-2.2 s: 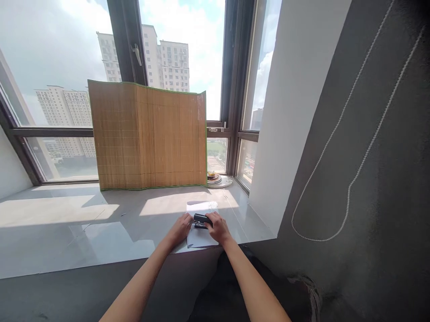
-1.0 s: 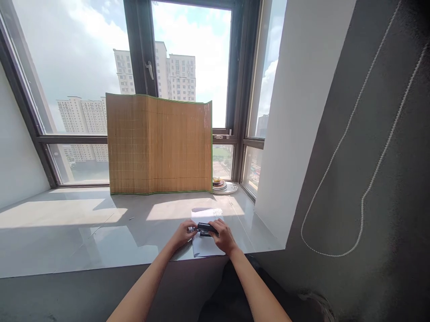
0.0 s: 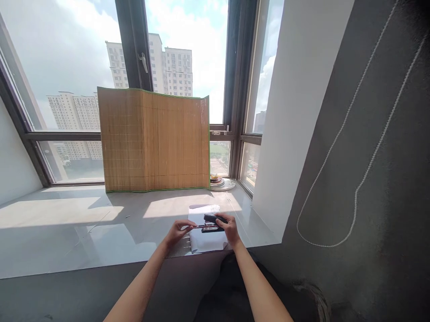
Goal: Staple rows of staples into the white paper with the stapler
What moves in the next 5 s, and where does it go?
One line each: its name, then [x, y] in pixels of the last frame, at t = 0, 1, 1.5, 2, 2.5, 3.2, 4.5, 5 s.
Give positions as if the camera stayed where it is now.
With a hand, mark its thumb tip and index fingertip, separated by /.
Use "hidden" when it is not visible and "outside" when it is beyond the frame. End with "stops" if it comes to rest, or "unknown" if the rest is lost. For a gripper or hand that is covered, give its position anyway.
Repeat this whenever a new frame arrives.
black stapler with orange button: [213, 223] [235, 223] [228, 220] [228, 220] [227, 220] [235, 216] [179, 230] [179, 230]
white paper: [206, 230] [207, 228] [207, 229] [207, 228] hidden hidden [233, 225] [222, 227]
left hand: [194, 227]/[196, 229] [202, 237]/[205, 229] [210, 235]/[212, 231] [219, 240]/[224, 228] unknown
right hand: [216, 219]/[213, 217] [240, 221]/[235, 217] [230, 221]/[224, 214] [231, 222]/[221, 214] [231, 222]/[219, 215] [239, 219]/[236, 207] [237, 207]/[236, 210] [214, 207]/[214, 203]

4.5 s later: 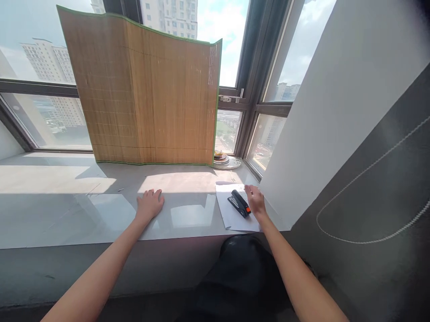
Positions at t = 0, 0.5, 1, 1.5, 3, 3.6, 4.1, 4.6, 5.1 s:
white paper: [237, 207] [224, 206] [173, 217] [174, 217] [177, 213] stops
left hand: [161, 196]/[161, 191] [161, 197]/[161, 192] [153, 189]/[155, 188] [157, 196]/[156, 188] [160, 193]/[160, 190] [160, 206]/[161, 199] [161, 207]/[160, 204] stops
right hand: [243, 189]/[242, 191] [216, 186]/[216, 182] [171, 191]/[166, 188] [176, 187]/[171, 179] [187, 199]/[181, 199] [195, 209]/[192, 198] [195, 202]/[191, 202] [199, 201]/[193, 203] [195, 203]/[188, 204]

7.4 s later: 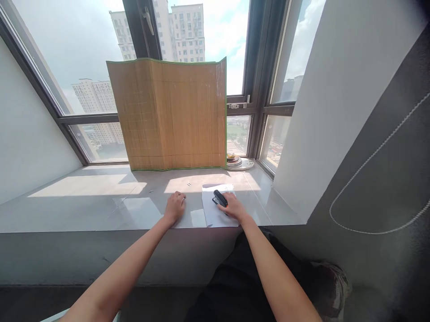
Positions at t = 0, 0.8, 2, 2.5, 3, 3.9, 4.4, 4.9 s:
black stapler with orange button: [220, 199] [218, 200] [220, 201] [216, 198] [211, 200] [223, 200] [226, 203] [223, 205]
left hand: [187, 199]/[189, 198] [207, 209]/[206, 208] [208, 209]/[206, 200] [195, 194]/[198, 194] [200, 196]/[202, 192] [221, 194]/[213, 194] [225, 193]/[219, 193] [188, 187]/[189, 182]
right hand: [220, 205]/[219, 198] [223, 199]/[221, 195] [228, 195]/[228, 194] [221, 202]/[218, 199] [216, 203]/[211, 206] [217, 201]/[219, 196] [228, 195]/[224, 193] [244, 188]/[242, 188]

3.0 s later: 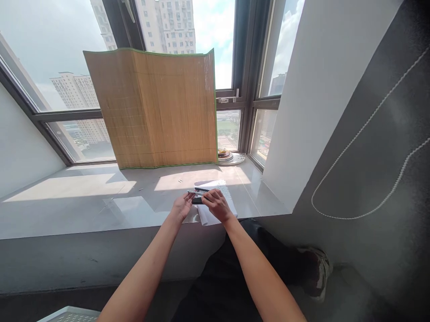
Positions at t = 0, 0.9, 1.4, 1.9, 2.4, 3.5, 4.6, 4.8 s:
black stapler with orange button: [202, 196] [212, 196] [216, 198] [215, 201] [215, 201] [209, 197] stops
left hand: [190, 192]/[192, 189] [209, 190]/[202, 190] [213, 189]/[208, 188] [179, 184]/[180, 180] [180, 187]/[181, 189] [200, 196]/[203, 196] stops
right hand: [205, 199]/[201, 202] [206, 196]/[208, 192] [217, 191]/[214, 189] [235, 182]/[233, 183] [240, 181]/[237, 178] [210, 200]/[210, 195] stops

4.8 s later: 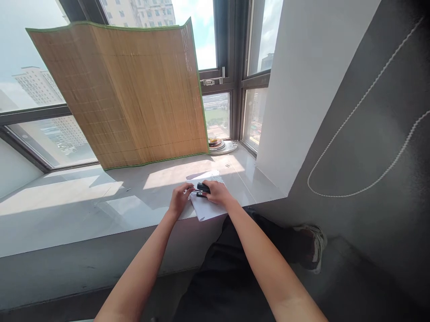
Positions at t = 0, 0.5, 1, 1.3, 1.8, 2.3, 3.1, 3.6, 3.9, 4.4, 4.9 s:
black stapler with orange button: [204, 190] [204, 190] [204, 190] [204, 190] [204, 190] [210, 188] [204, 196] [242, 182] [235, 184] stops
left hand: [193, 188]/[194, 188] [193, 188]/[194, 190] [193, 191]/[194, 185] [195, 191]/[194, 185] [195, 192]/[196, 189] [197, 191]/[199, 191] [198, 198]/[195, 191] [201, 194]/[202, 190] [202, 198]/[205, 195] [224, 204]/[229, 192] [225, 203]/[230, 192]
right hand: [204, 194]/[203, 188] [204, 194]/[203, 188] [205, 194]/[203, 188] [204, 194]/[204, 189] [204, 194]/[203, 188] [208, 192]/[205, 185] [197, 201]/[194, 193] [235, 182]/[236, 176] [230, 188]/[227, 181] [233, 182]/[227, 177] [231, 182]/[225, 179]

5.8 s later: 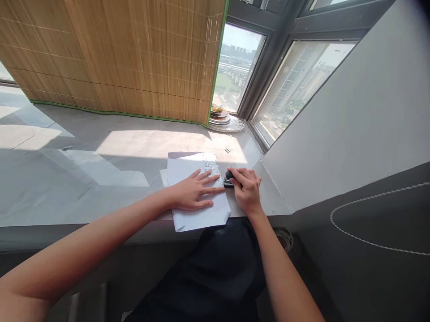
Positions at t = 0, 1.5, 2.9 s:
white paper: [198, 191] [231, 190] [151, 178]
left hand: [212, 205]/[226, 191] [125, 156]/[120, 151] [98, 159]/[101, 151]
right hand: [233, 178]/[227, 171] [222, 163]/[226, 170] [214, 139]/[217, 153]

